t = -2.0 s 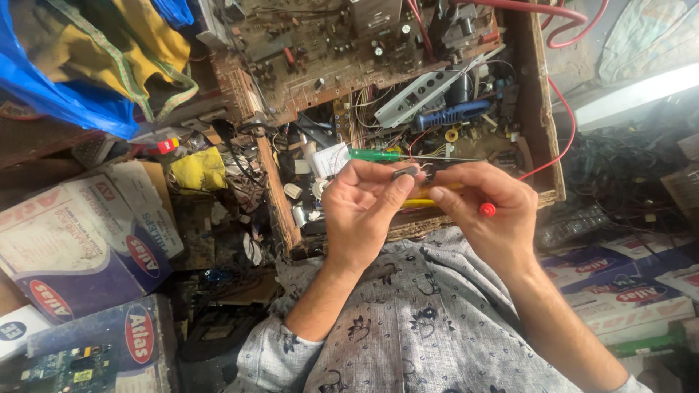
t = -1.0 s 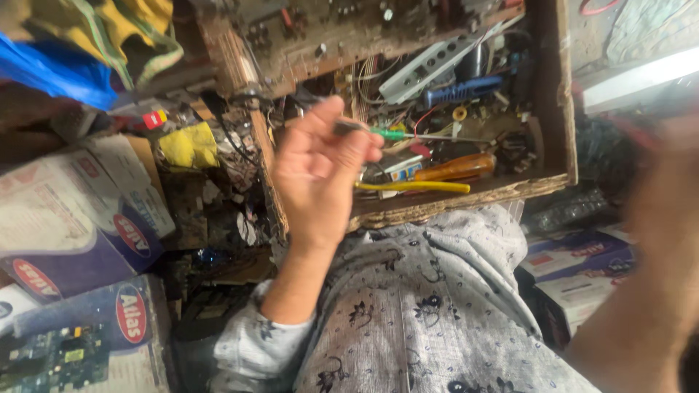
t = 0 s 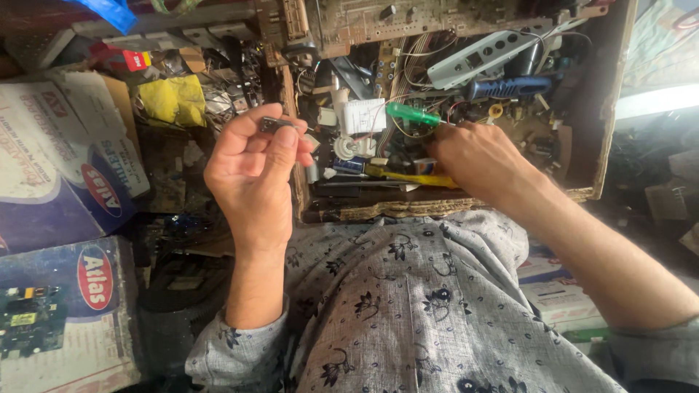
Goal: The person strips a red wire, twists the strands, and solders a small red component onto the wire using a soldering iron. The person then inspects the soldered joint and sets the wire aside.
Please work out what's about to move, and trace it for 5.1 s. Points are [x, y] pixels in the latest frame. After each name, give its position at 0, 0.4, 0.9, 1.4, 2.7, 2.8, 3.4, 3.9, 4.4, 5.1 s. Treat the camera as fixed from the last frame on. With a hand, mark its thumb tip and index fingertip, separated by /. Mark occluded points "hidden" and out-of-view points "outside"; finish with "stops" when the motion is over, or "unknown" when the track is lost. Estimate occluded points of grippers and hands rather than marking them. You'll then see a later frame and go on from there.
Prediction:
small black transistor: [274, 124] [285, 119] [409, 95] [436, 85] [464, 102] [472, 107] [352, 70] [479, 111] [477, 112] [445, 91]
yellow-handled cutters: [415, 178] [451, 126] stops
small thin metal blade: hidden hidden hidden [501, 92] [472, 107] [468, 107] [476, 110] [483, 112] [476, 110] [504, 100]
left hand: [290, 130]/[277, 107] [304, 123]/[296, 108] [417, 108]/[412, 85] [449, 99]/[443, 76] [467, 116]/[466, 103] [474, 122]/[472, 105] [361, 78]/[363, 59] [477, 121]/[469, 101] [473, 124]/[464, 104] [443, 100]/[452, 98]
right hand: [456, 155]/[444, 154] [557, 141]/[534, 109] [442, 159]/[441, 135] [498, 109]/[500, 83] [472, 125]/[467, 110] [471, 120]/[464, 109] outside [483, 124]/[488, 106] [481, 121]/[480, 112] [505, 116]/[516, 90]

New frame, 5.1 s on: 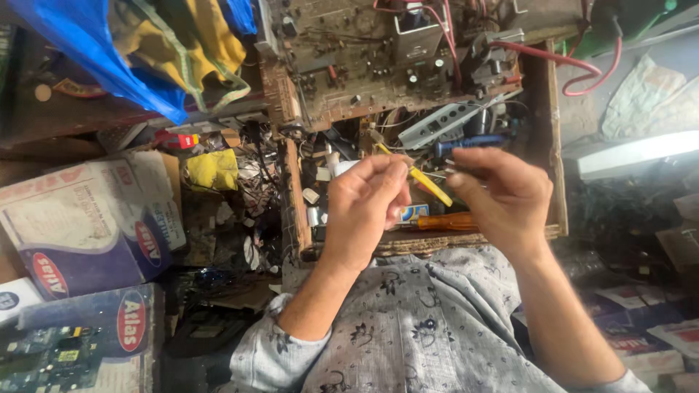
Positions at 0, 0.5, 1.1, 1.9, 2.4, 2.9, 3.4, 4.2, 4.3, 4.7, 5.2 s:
small black transistor: [402, 164] [418, 176] [430, 165] [414, 176] [350, 175] [411, 186] [426, 188] [399, 184] [403, 185] [412, 184] [369, 177]
small thin metal blade: [452, 167] [424, 182] [440, 165] [430, 179] [436, 179] [442, 179] [431, 188] [415, 185] stops
left hand: [400, 171]/[409, 168] [411, 178]/[423, 177] [420, 170]/[428, 174] [411, 184]/[407, 173] [358, 173]/[358, 173] [409, 193]/[411, 176] [421, 194]/[424, 183] [392, 189]/[399, 177] [395, 191]/[403, 179] [403, 187]/[411, 181] [371, 185]/[372, 174]
right hand: [455, 179]/[459, 159] [427, 190]/[428, 180] [445, 179]/[445, 170] [437, 187]/[430, 171] [597, 114]/[576, 128] [442, 186]/[441, 169] [432, 188]/[430, 182] [419, 191]/[417, 183] [417, 191]/[415, 183] [420, 188]/[420, 184] [578, 135]/[557, 142]

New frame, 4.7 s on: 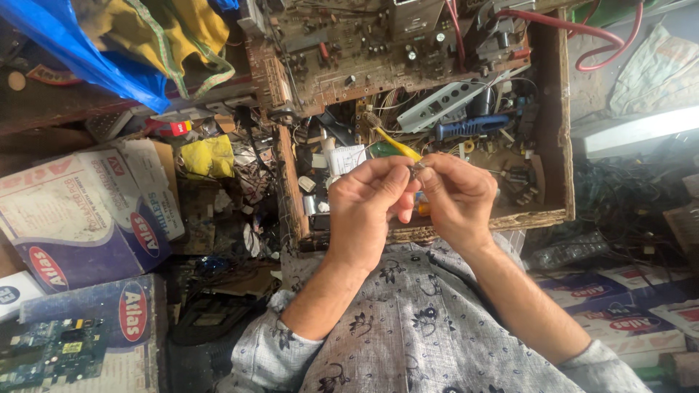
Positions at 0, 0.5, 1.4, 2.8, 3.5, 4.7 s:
small black transistor: [412, 169] [368, 163] [411, 179] [370, 164] [399, 168] [363, 166]
left hand: [403, 173]/[411, 166] [370, 171]/[370, 159] [399, 183]/[402, 172] [376, 170]/[368, 149] [405, 176]/[401, 159] [369, 175]/[375, 163]
right hand: [420, 173]/[420, 168] [586, 113]/[563, 121] [431, 174]/[429, 171] [452, 152]/[448, 146] [420, 167]/[414, 165] [440, 228]/[445, 205]

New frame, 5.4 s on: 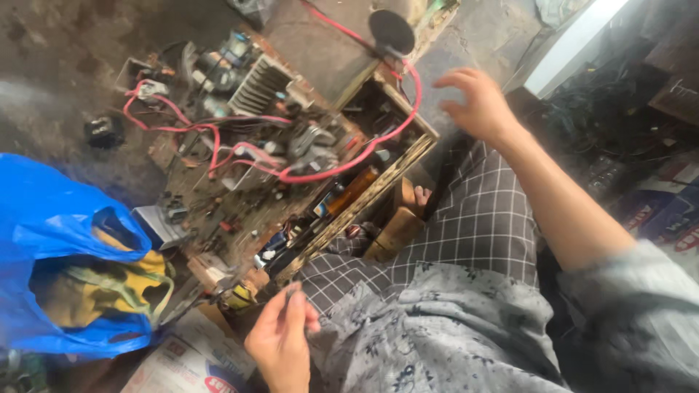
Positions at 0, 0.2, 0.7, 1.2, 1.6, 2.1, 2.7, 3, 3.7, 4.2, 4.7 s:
small black transistor: [293, 293] [275, 328] [297, 300] hidden hidden hidden [405, 242] [393, 238] [416, 240] [455, 235] [418, 253]
red multimeter probe with lead: hidden hidden [513, 116] [574, 150] [408, 214] [364, 224] [423, 238] [439, 267] [478, 196] [502, 166] [662, 104]
black multimeter probe with lead: hidden hidden [504, 128] [585, 169] [392, 236] [407, 246] [421, 247] [430, 248] [447, 241] [482, 238] [448, 254]
left hand: [299, 300]/[299, 287] [282, 334]/[280, 323] [302, 303]/[302, 293] [442, 245]/[447, 245] [462, 251]/[464, 231] [412, 256]/[415, 242] [406, 249]/[411, 235] [397, 246]/[403, 235] [420, 244]/[425, 231] [460, 243]/[465, 231] [422, 260]/[428, 247]
right hand: [437, 103]/[431, 78] [384, 117]/[373, 89] [477, 130]/[474, 125] [669, 119]/[649, 122] [466, 239]/[479, 232] [465, 291]/[475, 266] [458, 270]/[455, 252] [468, 285]/[465, 268] [497, 241]/[483, 229] [514, 212]/[504, 196] [610, 161]/[635, 134]

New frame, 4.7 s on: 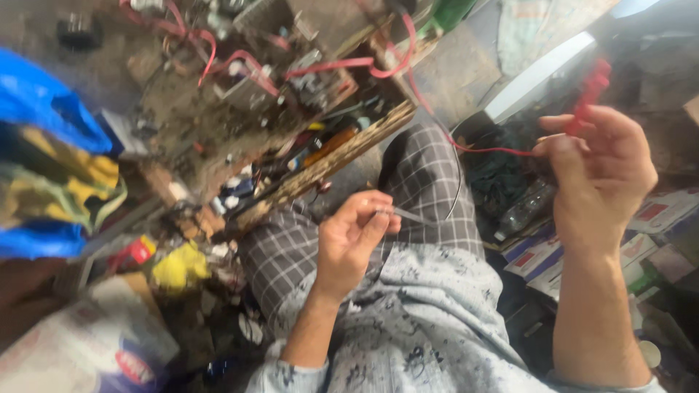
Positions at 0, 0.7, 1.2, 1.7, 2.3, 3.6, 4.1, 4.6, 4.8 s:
small black transistor: [381, 212] [356, 204] [319, 244] [325, 268] [351, 226] [301, 163] [336, 219] [265, 138] hidden
red multimeter probe with lead: [588, 96] hidden hidden hidden [526, 165] [480, 144] [325, 194] [238, 108] outside
black multimeter probe with lead: [408, 215] [369, 188] [339, 237] [343, 254] [361, 226] hidden hidden hidden hidden
wooden tool drawer: [311, 147] [311, 147] [311, 147] [311, 147] [311, 147] [345, 87] [342, 83] [342, 83] [329, 101]
left hand: [384, 217]/[391, 208] [362, 210]/[367, 200] [323, 252]/[332, 242] [328, 275]/[337, 263] [360, 225]/[364, 219] [302, 164]/[298, 158] [354, 213]/[365, 200] [269, 150]/[281, 125] [192, 65]/[212, 30]
right hand: [547, 142]/[568, 119] [383, 211]/[377, 193] [423, 164]/[422, 141] [375, 82]/[376, 62] [491, 163]/[494, 161] [490, 153]/[497, 137] [360, 206]/[355, 186] [344, 247]/[323, 225] [313, 195]/[299, 154]

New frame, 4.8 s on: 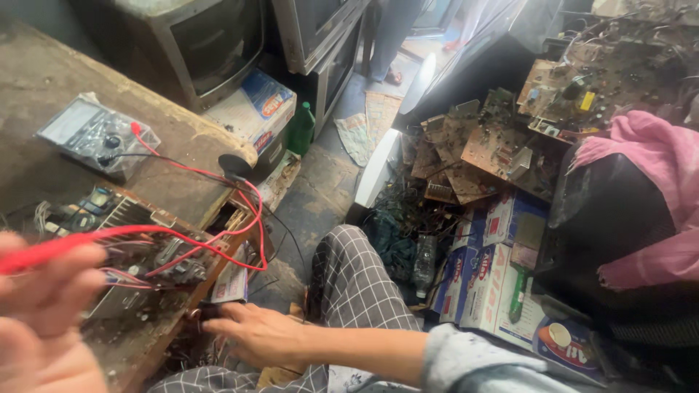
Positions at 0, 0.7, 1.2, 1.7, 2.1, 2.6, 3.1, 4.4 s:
small black transistor: hidden hidden hidden [241, 337] [234, 346] [220, 360] outside [221, 352]
red multimeter probe with lead: [38, 254] [17, 104] [83, 304] [228, 323] [225, 323] [274, 322] outside [258, 320]
wooden tool drawer: [208, 267] [200, 292] [220, 319] stops
left hand: [44, 319]/[61, 278] outside/[17, 132] [108, 343]/[137, 316] [247, 335]/[254, 329] [238, 347]/[241, 335] [226, 363]/[224, 350] outside [226, 351]/[224, 341]
right hand: [228, 358]/[197, 324] [213, 331]/[173, 312] [293, 359]/[270, 344] [318, 312]/[312, 304] [279, 355]/[276, 344] [273, 346]/[273, 309] outside [260, 329]/[247, 324]

